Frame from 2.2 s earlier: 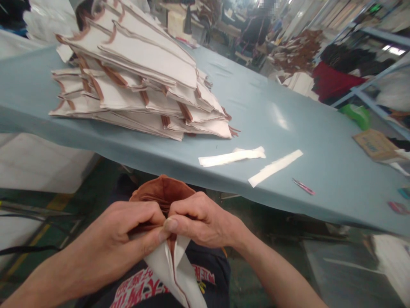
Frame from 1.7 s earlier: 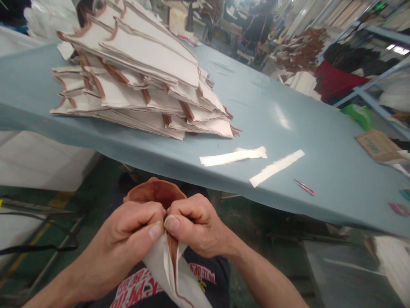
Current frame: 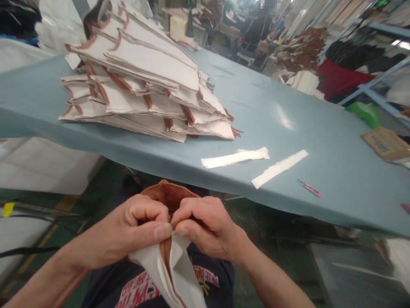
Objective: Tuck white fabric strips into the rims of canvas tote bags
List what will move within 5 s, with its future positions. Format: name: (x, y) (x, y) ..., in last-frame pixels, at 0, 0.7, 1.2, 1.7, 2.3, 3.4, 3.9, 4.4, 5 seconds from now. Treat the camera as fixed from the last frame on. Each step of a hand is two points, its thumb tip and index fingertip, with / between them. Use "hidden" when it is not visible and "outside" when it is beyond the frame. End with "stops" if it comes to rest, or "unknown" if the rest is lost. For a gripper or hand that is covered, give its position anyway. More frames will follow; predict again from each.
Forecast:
canvas tote bag with brown rim: (169, 242) (177, 242) (176, 244) (161, 237) (146, 237) (138, 224) hidden hidden (176, 203)
left hand: (172, 227)/(144, 242) (163, 236)/(155, 268) (172, 237)/(160, 274) (150, 214)/(134, 244) (137, 202)/(137, 222) (141, 212)/(135, 234) unknown
right hand: (170, 238)/(170, 236) (169, 241)/(182, 234) (177, 219)/(179, 227) (162, 204)/(161, 203) (151, 220)/(159, 223) (142, 244)/(154, 239) (182, 218)/(188, 218) (200, 166)/(205, 163) (205, 164)/(207, 163)

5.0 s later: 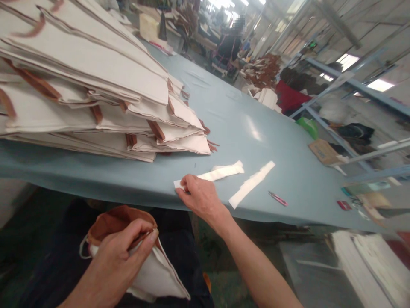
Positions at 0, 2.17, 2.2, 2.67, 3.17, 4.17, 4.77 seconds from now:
canvas tote bag with brown rim: (138, 257) (170, 245) (169, 246) (159, 256) (137, 297) outside (74, 307)
white fabric strip: (210, 175) (289, 153) (289, 153) (200, 194) (150, 258) (154, 262) (98, 306)
left hand: (156, 231)/(154, 243) (182, 197)/(184, 181) (182, 197)/(184, 181) (199, 235)/(201, 226) (146, 241)/(163, 231) (100, 250)/(111, 270) outside
right hand: (179, 188)/(182, 185) (308, 129)/(301, 136) (305, 131)/(301, 138) (244, 120)/(216, 155) (210, 224)/(197, 237) (160, 219)/(157, 228) (97, 292)/(110, 295)

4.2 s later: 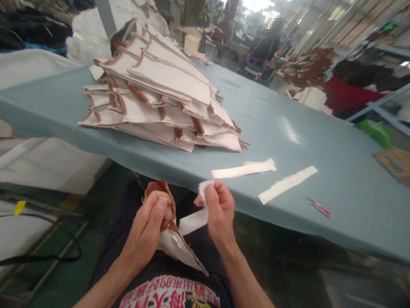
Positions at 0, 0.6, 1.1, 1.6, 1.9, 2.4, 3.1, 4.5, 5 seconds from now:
canvas tote bag with brown rim: (172, 233) (141, 237) (144, 234) (153, 226) (149, 226) (151, 224) (153, 224) (149, 245) (162, 240)
white fabric strip: (201, 210) (159, 239) (165, 234) (175, 231) (173, 230) (175, 227) (175, 228) (170, 267) (174, 272)
left hand: (167, 195)/(170, 213) (140, 255)/(139, 266) (145, 236)/(142, 255) (160, 216)/(154, 240) (163, 217)/(158, 240) (163, 223)/(164, 232) (161, 226)/(162, 232) (149, 236)/(155, 250) (155, 233)/(164, 234)
right hand: (205, 184)/(199, 194) (156, 231)/(159, 242) (161, 225)/(167, 234) (164, 227)/(169, 237) (164, 226)/(171, 235) (163, 222)/(170, 231) (163, 223)/(172, 227) (154, 239)/(145, 220) (166, 230)/(171, 234)

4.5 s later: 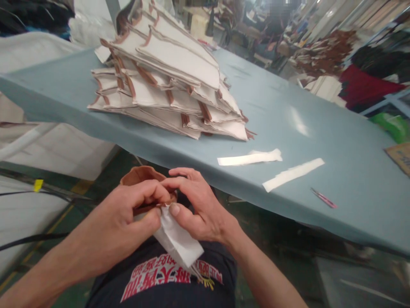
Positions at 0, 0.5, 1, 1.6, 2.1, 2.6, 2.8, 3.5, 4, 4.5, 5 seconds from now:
canvas tote bag with brown rim: (160, 216) (171, 213) (170, 211) (175, 214) (180, 213) (179, 214) (180, 213) (187, 210) (184, 215) (176, 217) (174, 217)
white fabric strip: (180, 235) (184, 240) (180, 238) (184, 234) (189, 239) (186, 242) (187, 241) (191, 234) (185, 243) (181, 245) (183, 250)
left hand: (160, 208)/(166, 220) (166, 206)/(174, 208) (165, 205)/(165, 211) (163, 202)/(165, 210) (178, 205)/(180, 210) (178, 211)/(172, 227) (178, 208)/(175, 222) (184, 203)/(181, 216) (180, 205)/(176, 220) (178, 206)/(167, 219) (182, 209)/(169, 227)
right hand: (165, 211)/(155, 194) (175, 205)/(179, 210) (176, 207)/(177, 210) (178, 205)/(180, 207) (182, 209)/(186, 212) (188, 215)/(186, 213) (190, 211)/(188, 210) (192, 198)/(189, 205) (195, 195)/(194, 211) (192, 205)/(188, 209) (192, 207)/(190, 213)

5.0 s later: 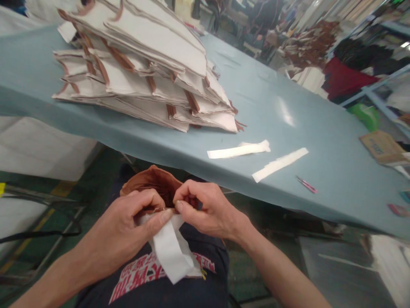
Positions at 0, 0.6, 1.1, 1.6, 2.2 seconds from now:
canvas tote bag with brown rim: (160, 216) (159, 219) (158, 220) (147, 229) (157, 224)
white fabric strip: (170, 249) (174, 252) (174, 252) (174, 268) (175, 275)
left hand: (169, 207)/(156, 226) (158, 213)/(154, 233) (159, 219)/(146, 243) (157, 231)/(142, 250) (158, 240)/(147, 259)
right hand: (179, 204)/(178, 210) (168, 226)/(171, 229) (170, 223)/(171, 229) (152, 236)/(178, 240) (170, 240)/(166, 252)

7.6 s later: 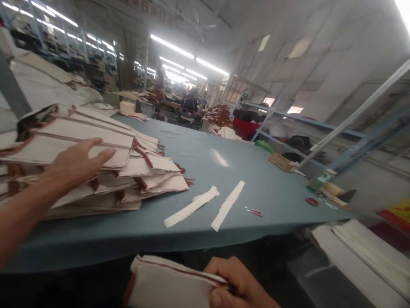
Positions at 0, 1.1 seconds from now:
left hand: (122, 142)/(104, 144) outside

